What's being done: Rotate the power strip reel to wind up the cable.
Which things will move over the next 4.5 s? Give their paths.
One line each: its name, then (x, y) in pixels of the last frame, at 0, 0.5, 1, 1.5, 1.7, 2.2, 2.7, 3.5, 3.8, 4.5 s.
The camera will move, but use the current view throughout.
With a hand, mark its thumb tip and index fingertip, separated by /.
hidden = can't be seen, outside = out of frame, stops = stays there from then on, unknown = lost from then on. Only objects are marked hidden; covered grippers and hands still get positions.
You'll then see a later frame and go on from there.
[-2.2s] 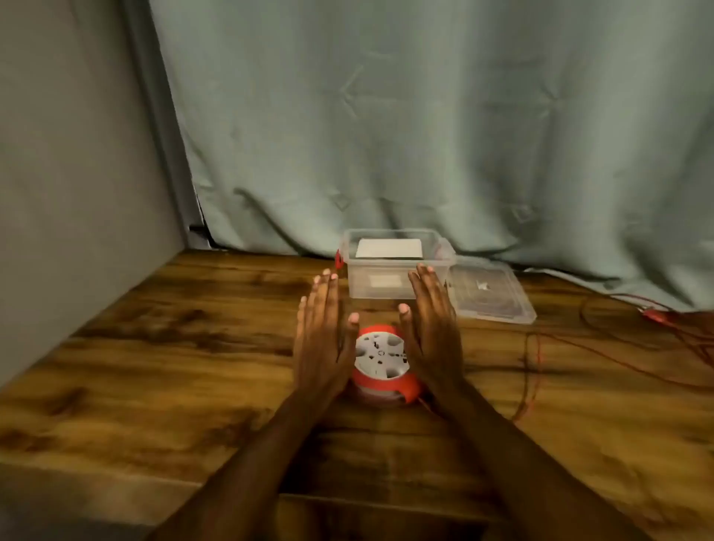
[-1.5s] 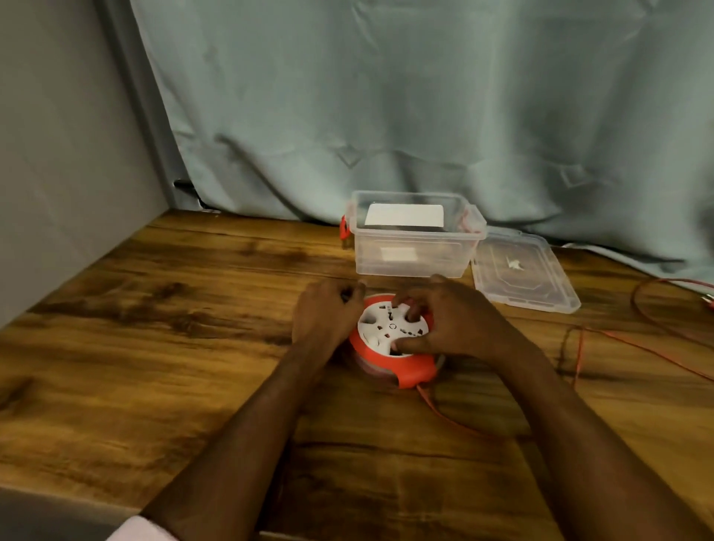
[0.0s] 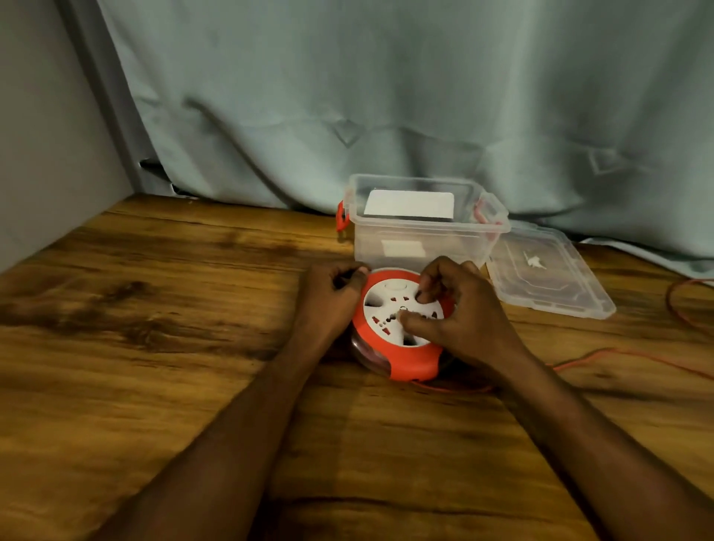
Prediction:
round orange and white power strip reel with cable: (403, 320) (401, 323) (406, 330) (413, 335) (413, 334) (414, 335) (413, 343) stops
left hand: (360, 266)/(368, 262) (359, 266)/(365, 262) (363, 265)/(371, 261) (376, 274)/(383, 269) (370, 275)/(383, 270) (371, 278)/(383, 271) stops
right hand: (400, 319)/(418, 291) (384, 328)/(430, 319) (428, 332)/(405, 285) (428, 347)/(429, 292) (406, 345)/(437, 316) (429, 337)/(408, 301) (426, 354)/(418, 297) (437, 341)/(403, 302) (425, 348)/(427, 283) (384, 333)/(441, 340)

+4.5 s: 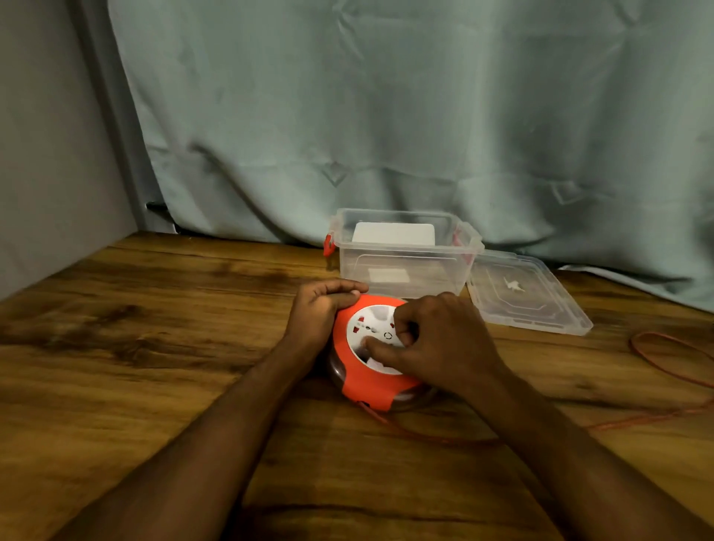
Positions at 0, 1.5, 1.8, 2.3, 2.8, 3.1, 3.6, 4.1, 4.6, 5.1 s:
right hand: (364, 343)/(418, 348) (370, 336)/(387, 327) (412, 354)/(379, 288) (397, 370)/(390, 298) (372, 359)/(414, 348) (363, 352)/(411, 350) (416, 355)/(374, 301) (400, 367)/(389, 314) (361, 355)/(414, 359) (415, 357)/(385, 329)

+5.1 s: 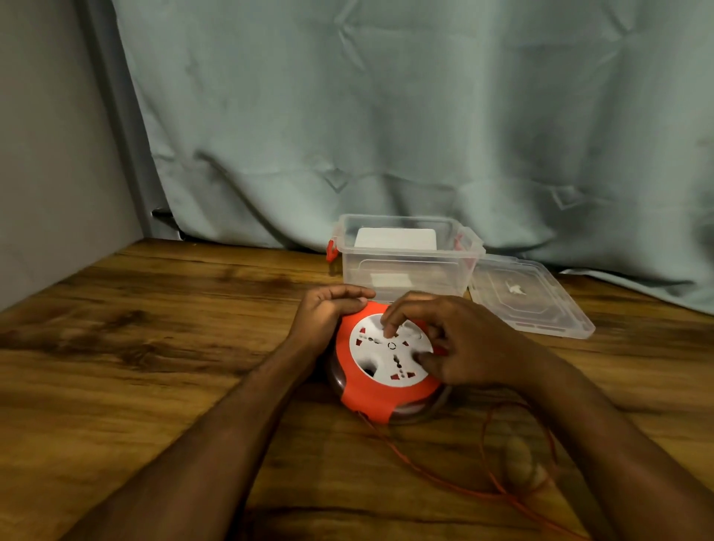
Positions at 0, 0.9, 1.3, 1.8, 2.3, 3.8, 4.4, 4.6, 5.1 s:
right hand: (417, 360)/(387, 333) (368, 371)/(421, 364) (399, 358)/(390, 342) (418, 366)/(362, 365) (394, 382)/(356, 338) (358, 338)/(409, 319) (375, 317)/(416, 313) (380, 351)/(378, 327) (361, 356)/(378, 317)

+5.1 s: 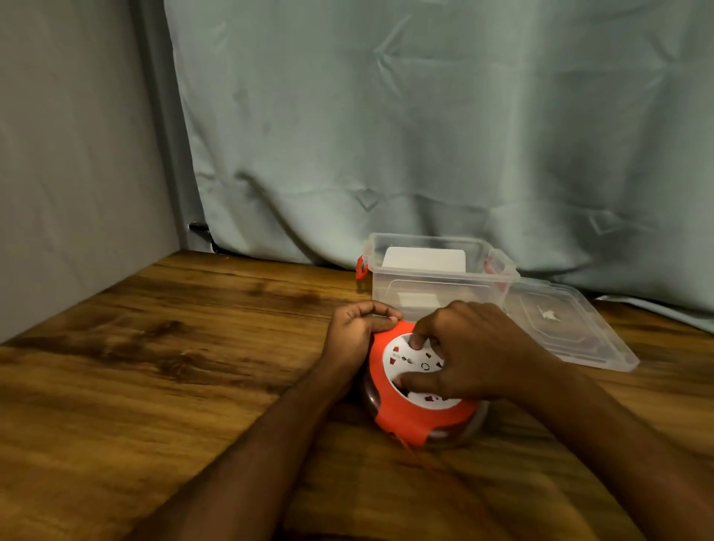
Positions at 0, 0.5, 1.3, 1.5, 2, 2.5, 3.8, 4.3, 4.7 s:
right hand: (395, 380)/(409, 339) (398, 340)/(437, 345) (397, 377)/(409, 334) (391, 365)/(418, 334) (441, 392)/(408, 347) (438, 403)/(434, 344) (455, 391)/(417, 313) (429, 411)/(450, 369) (405, 392)/(465, 399)

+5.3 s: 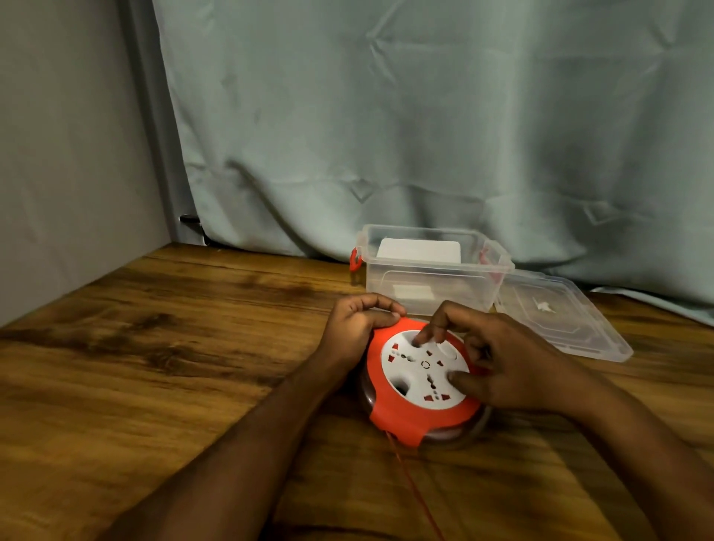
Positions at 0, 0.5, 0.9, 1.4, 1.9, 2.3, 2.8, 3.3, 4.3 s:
right hand: (447, 379)/(435, 340) (434, 397)/(442, 344) (412, 395)/(456, 374) (403, 365)/(443, 378) (442, 384)/(410, 299) (435, 396)/(426, 325) (405, 380)/(437, 371) (448, 382)/(401, 319) (436, 385)/(451, 378)

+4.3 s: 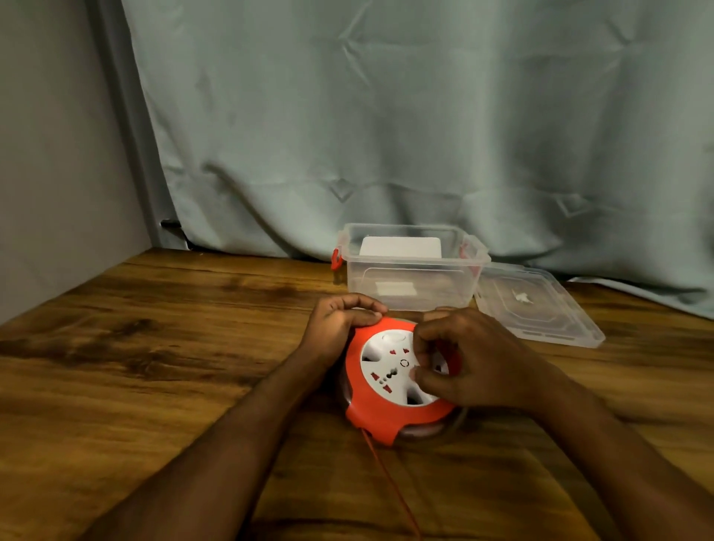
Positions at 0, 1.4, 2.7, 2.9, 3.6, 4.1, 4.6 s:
right hand: (414, 378)/(429, 369) (426, 372)/(393, 303) (428, 378)/(398, 337) (425, 382)/(391, 318) (378, 389)/(436, 378) (424, 379)/(397, 342) (412, 391)/(416, 339)

